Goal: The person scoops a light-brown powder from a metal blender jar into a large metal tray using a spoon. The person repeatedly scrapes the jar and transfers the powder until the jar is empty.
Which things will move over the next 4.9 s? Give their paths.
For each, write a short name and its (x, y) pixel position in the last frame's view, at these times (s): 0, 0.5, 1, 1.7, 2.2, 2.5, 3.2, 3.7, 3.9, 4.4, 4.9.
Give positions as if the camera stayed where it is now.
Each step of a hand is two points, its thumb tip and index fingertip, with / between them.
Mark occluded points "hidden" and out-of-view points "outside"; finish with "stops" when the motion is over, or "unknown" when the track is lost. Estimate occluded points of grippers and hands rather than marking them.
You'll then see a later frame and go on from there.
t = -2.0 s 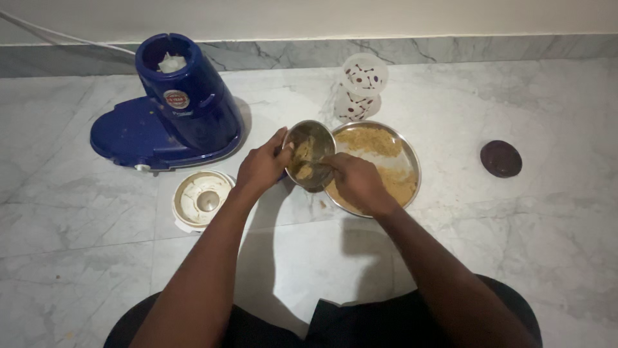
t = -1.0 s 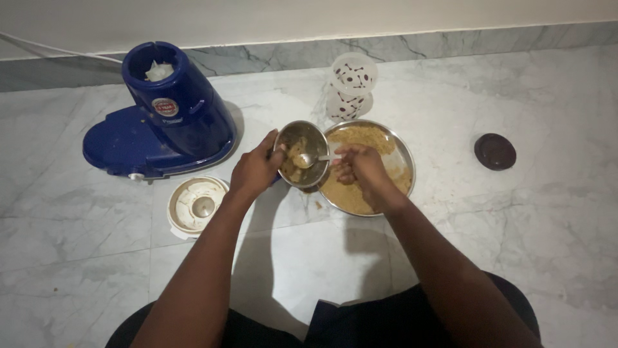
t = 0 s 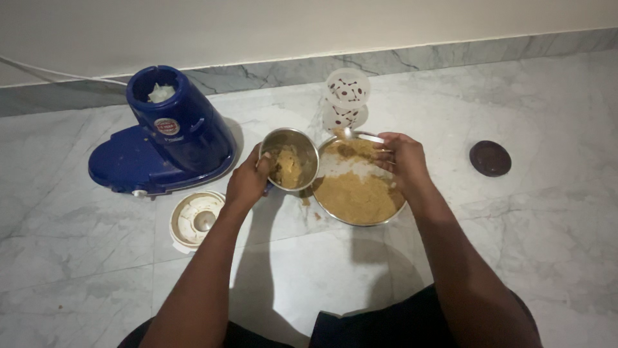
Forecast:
steel blender jar with blue handle: (289, 160) (288, 160) (288, 159) (292, 163) (302, 170) (301, 169) (299, 167) stops
metal spoon: (365, 137) (382, 146) (387, 150) (341, 143) (315, 177) (314, 181) (320, 173) (321, 172) (320, 169) (330, 158) (370, 138)
left hand: (267, 156)/(263, 142) (266, 155)/(262, 142) (267, 154)/(261, 142) (272, 158)/(265, 145) (286, 165)/(277, 148) (283, 164)/(275, 146) (282, 161)/(272, 145) (281, 162)/(273, 146) (279, 163)/(271, 144) (277, 161)/(269, 148) (276, 162)/(268, 149)
right hand: (389, 144)/(381, 137) (398, 150)/(390, 144) (393, 154)/(384, 146) (364, 145)/(356, 134) (321, 185)/(316, 176) (328, 184)/(318, 178) (341, 172)/(329, 170) (340, 169)/(331, 168) (345, 175)/(332, 166) (356, 162)/(348, 156) (397, 146)/(390, 137)

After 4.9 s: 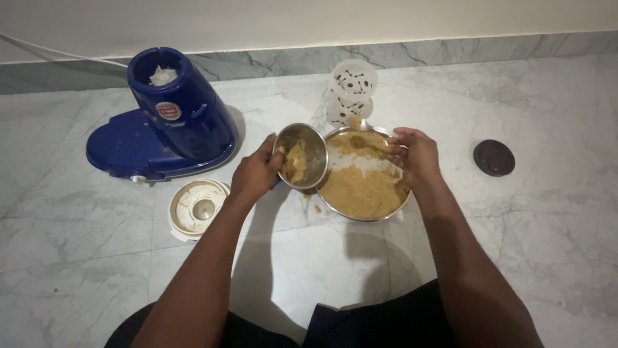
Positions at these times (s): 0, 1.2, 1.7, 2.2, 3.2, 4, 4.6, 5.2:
metal spoon: (378, 130) (391, 134) (355, 129) (315, 173) (321, 165) (359, 136) (374, 141) (367, 127)
right hand: (404, 140)/(398, 131) (402, 139)/(398, 132) (382, 137)/(372, 126) (324, 178)/(319, 175) (340, 167)/(329, 163) (384, 142)/(375, 135) (379, 149)/(372, 139) (381, 137)/(375, 126)

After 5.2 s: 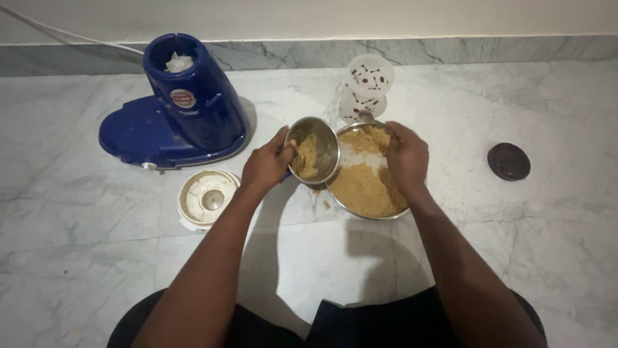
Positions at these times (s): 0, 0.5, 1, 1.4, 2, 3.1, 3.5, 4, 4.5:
metal spoon: (380, 125) (385, 136) (353, 134) (325, 161) (331, 163) (416, 153) (414, 140) (358, 136) (324, 167)
right hand: (395, 136)/(389, 124) (395, 142)/(392, 134) (380, 132)/(371, 127) (334, 172)/(326, 159) (346, 162)/(336, 159) (425, 157)/(422, 146) (425, 145)/(418, 136) (384, 138)/(376, 129) (331, 179)/(320, 168)

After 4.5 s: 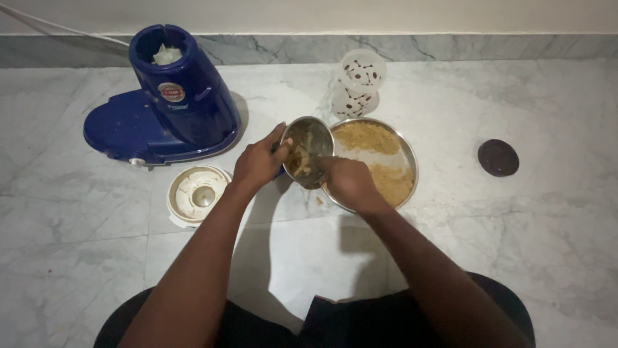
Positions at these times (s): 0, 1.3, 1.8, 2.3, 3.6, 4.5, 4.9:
metal spoon: (317, 162) (321, 161) (328, 153) (356, 130) (384, 146) (375, 149) (362, 149)
right hand: (324, 175)/(313, 163) (337, 162)/(326, 157) (349, 146)/(339, 146) (383, 139)/(375, 128) (396, 148)/(391, 144) (387, 148)/(381, 142) (375, 148)/(368, 143)

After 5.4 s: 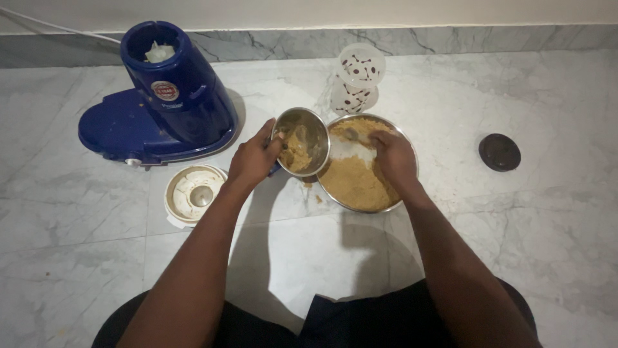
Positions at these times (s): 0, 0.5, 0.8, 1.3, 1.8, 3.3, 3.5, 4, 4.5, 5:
metal spoon: (365, 139) (355, 140) (376, 143) (403, 145) (383, 114) (325, 151) (336, 140) (410, 131) (409, 134) (351, 131)
right hand: (376, 139)/(369, 133) (368, 144)/(361, 140) (389, 141)/(384, 136) (416, 146)/(409, 143) (411, 117)/(403, 110) (348, 155)/(336, 152) (364, 148)/(352, 143) (427, 137)/(422, 130) (419, 141)/(416, 131) (381, 129)/(373, 123)

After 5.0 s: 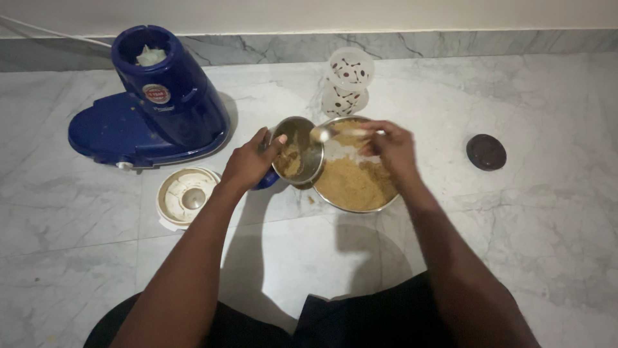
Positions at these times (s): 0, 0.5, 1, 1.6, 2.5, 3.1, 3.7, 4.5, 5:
steel blender jar with blue handle: (295, 151) (298, 152) (297, 150) (292, 141) (291, 139) (296, 148) (295, 148) (292, 142) (292, 142)
metal spoon: (344, 132) (312, 163) (313, 166) (341, 133) (372, 116) (314, 160) (305, 165) (316, 146) (336, 129)
left hand: (285, 140)/(267, 130) (283, 138)/(266, 128) (279, 138)/(261, 130) (272, 129)/(254, 128) (271, 131)/(255, 130) (279, 136)/(262, 127) (276, 136)/(259, 130) (268, 131)/(256, 130) (267, 131)/(255, 129)
right hand: (372, 131)/(365, 125) (319, 168)/(309, 161) (331, 159)/(321, 157) (366, 141)/(358, 136) (390, 123)/(385, 113) (324, 164)/(312, 156) (319, 171)/(307, 160) (340, 146)/(329, 143) (366, 137)/(356, 128)

